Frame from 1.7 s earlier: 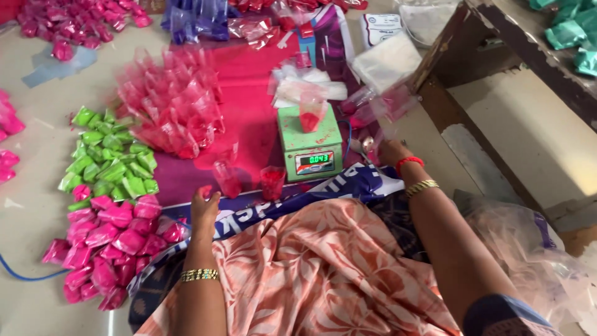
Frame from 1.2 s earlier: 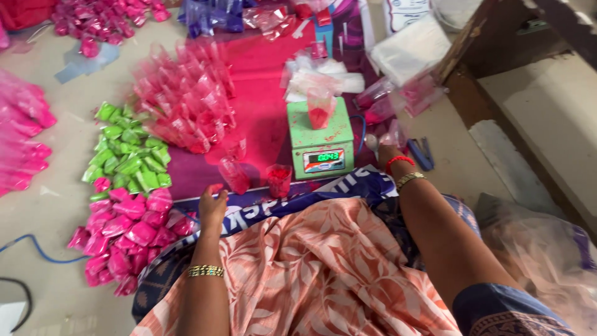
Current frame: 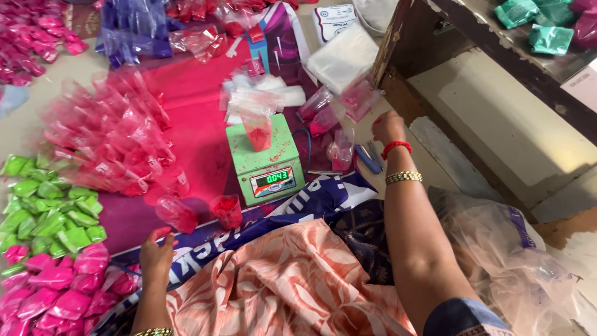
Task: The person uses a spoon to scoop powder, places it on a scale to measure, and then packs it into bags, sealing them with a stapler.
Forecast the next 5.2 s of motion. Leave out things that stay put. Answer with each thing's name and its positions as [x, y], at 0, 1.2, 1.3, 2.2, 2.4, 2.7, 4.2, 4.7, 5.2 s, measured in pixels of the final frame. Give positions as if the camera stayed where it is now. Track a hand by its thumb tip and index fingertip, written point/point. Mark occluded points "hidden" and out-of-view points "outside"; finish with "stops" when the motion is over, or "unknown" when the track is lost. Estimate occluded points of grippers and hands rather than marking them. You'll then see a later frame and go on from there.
pink-tinted clear plastic bag: [360, 98] [373, 112] [370, 109] [239, 249] [242, 250] [253, 263] [264, 266] [257, 257] [249, 260]
left hand: [172, 235]/[170, 230] [158, 248]/[149, 243] [158, 246]/[149, 241] [262, 274]/[258, 240] [268, 274]/[261, 240] [277, 281]/[262, 243] [282, 287]/[269, 253] [273, 273]/[254, 238] [267, 276]/[250, 242]
right hand: [372, 128]/[372, 128] [375, 124]/[373, 124] [375, 123]/[371, 122] [264, 258]/[259, 257] [267, 260]/[259, 255] [256, 299]/[246, 268] [311, 178]/[306, 172] [324, 184]/[331, 168] [353, 169]/[354, 164]

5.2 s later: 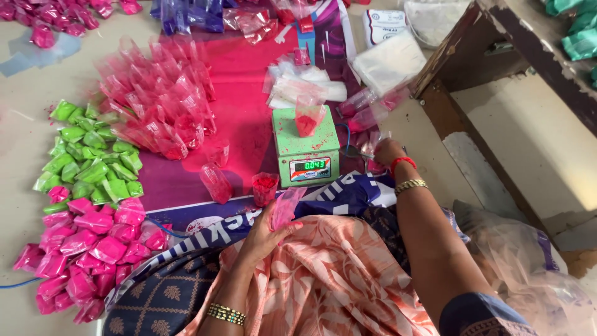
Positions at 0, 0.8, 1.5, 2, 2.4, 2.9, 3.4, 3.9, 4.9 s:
pink-tinted clear plastic bag: [285, 208] [286, 205] [288, 206] [281, 152] [287, 131] [284, 131] [273, 142] [266, 193] [281, 191]
steel spoon: hidden [340, 86] [319, 105] [327, 106] [329, 108] [330, 109] [332, 106] [344, 100] [327, 167]
left hand: [298, 226]/[283, 197] [299, 221]/[281, 193] [300, 222]/[285, 194] [300, 162]/[294, 156] [308, 136]/[305, 133] [305, 136]/[302, 132] [294, 151]/[288, 145] [285, 204]/[268, 182] [293, 206]/[267, 184]
right hand: [376, 157]/[378, 153] [357, 73]/[361, 67] [331, 96]/[332, 83] [338, 97]/[339, 84] [343, 97]/[346, 87] [353, 95]/[352, 89] [362, 93]/[360, 91] [382, 96]/[381, 92] [366, 152]/[362, 149]

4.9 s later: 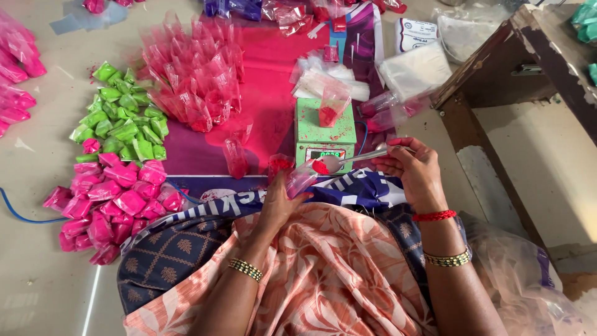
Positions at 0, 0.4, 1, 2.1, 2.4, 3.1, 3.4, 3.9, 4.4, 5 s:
pink-tinted clear plastic bag: [300, 179] [304, 182] [304, 181] [265, 167] [268, 169] [265, 169] [266, 169] [267, 167] [272, 168] [289, 181]
steel spoon: [351, 160] [354, 164] [335, 185] [300, 155] [303, 161] [310, 160] [313, 156] [304, 160] [305, 164] hidden
left hand: [311, 195]/[288, 171] [315, 196]/[295, 170] [316, 194]/[303, 168] [280, 179]/[269, 168] [286, 180]/[273, 168] [281, 180]/[262, 166] [285, 183]/[260, 165] [286, 181]/[259, 164] [291, 181]/[267, 162] [302, 193]/[288, 167]
right hand: [393, 147]/[389, 144] [393, 147]/[390, 146] [346, 198]/[342, 188] [313, 156]/[315, 151] [319, 158]/[319, 151] [335, 154]/[332, 152] [338, 151]/[334, 149] [319, 156]/[319, 151] [314, 162]/[319, 152] [299, 191]/[295, 179]

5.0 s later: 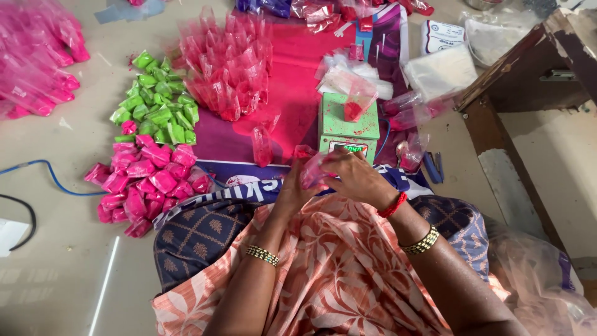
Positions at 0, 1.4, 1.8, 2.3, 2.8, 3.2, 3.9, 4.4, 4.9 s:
pink-tinted clear plastic bag: [314, 172] [307, 167] [284, 158] [289, 159] [294, 159] [294, 159] [296, 158] [313, 165] [298, 170]
steel spoon: hidden [330, 156] [330, 156] [334, 153] [343, 149] [344, 144] [332, 144] [338, 145] [338, 145]
left hand: [325, 185]/[313, 159] [326, 181]/[312, 151] [302, 168]/[286, 146] [306, 169]/[290, 147] [310, 170]/[289, 150] [310, 170]/[290, 151] [314, 169]/[292, 151] [330, 183]/[312, 151] [295, 169]/[298, 162]
right hand: [325, 182]/[321, 170] [327, 160]/[326, 149] [343, 156]/[348, 143] [352, 151]/[350, 143] [367, 146]/[363, 145] [371, 143]/[368, 141] [344, 144]/[344, 131] [328, 168]/[324, 161] [318, 188]/[308, 177]

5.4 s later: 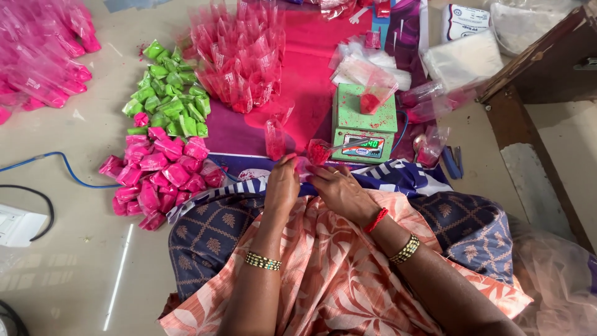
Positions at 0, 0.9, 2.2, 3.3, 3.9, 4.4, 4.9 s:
steel spoon: [345, 146] [348, 146] [346, 156] [341, 145] [329, 151] [338, 151] [339, 154]
right hand: [319, 192]/[307, 179] [366, 143]/[365, 139] [370, 149]/[368, 146] [362, 149]/[364, 142] [341, 160]/[344, 160] [352, 150]/[354, 146] [354, 152]/[351, 149]

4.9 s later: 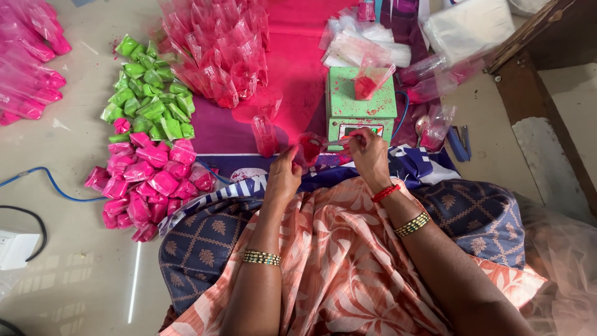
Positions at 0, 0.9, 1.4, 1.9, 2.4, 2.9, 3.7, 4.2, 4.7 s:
steel spoon: [336, 143] [337, 142] [344, 142] [345, 139] [340, 154] [339, 154] [306, 161] [333, 133] [332, 142]
right hand: [352, 138]/[349, 136] [356, 139]/[352, 137] [370, 139]/[366, 138] [378, 137]/[373, 136] [375, 145]/[369, 146] [365, 144]/[360, 143] [319, 170]/[306, 158] [358, 131]/[360, 125] [347, 135]/[346, 131]

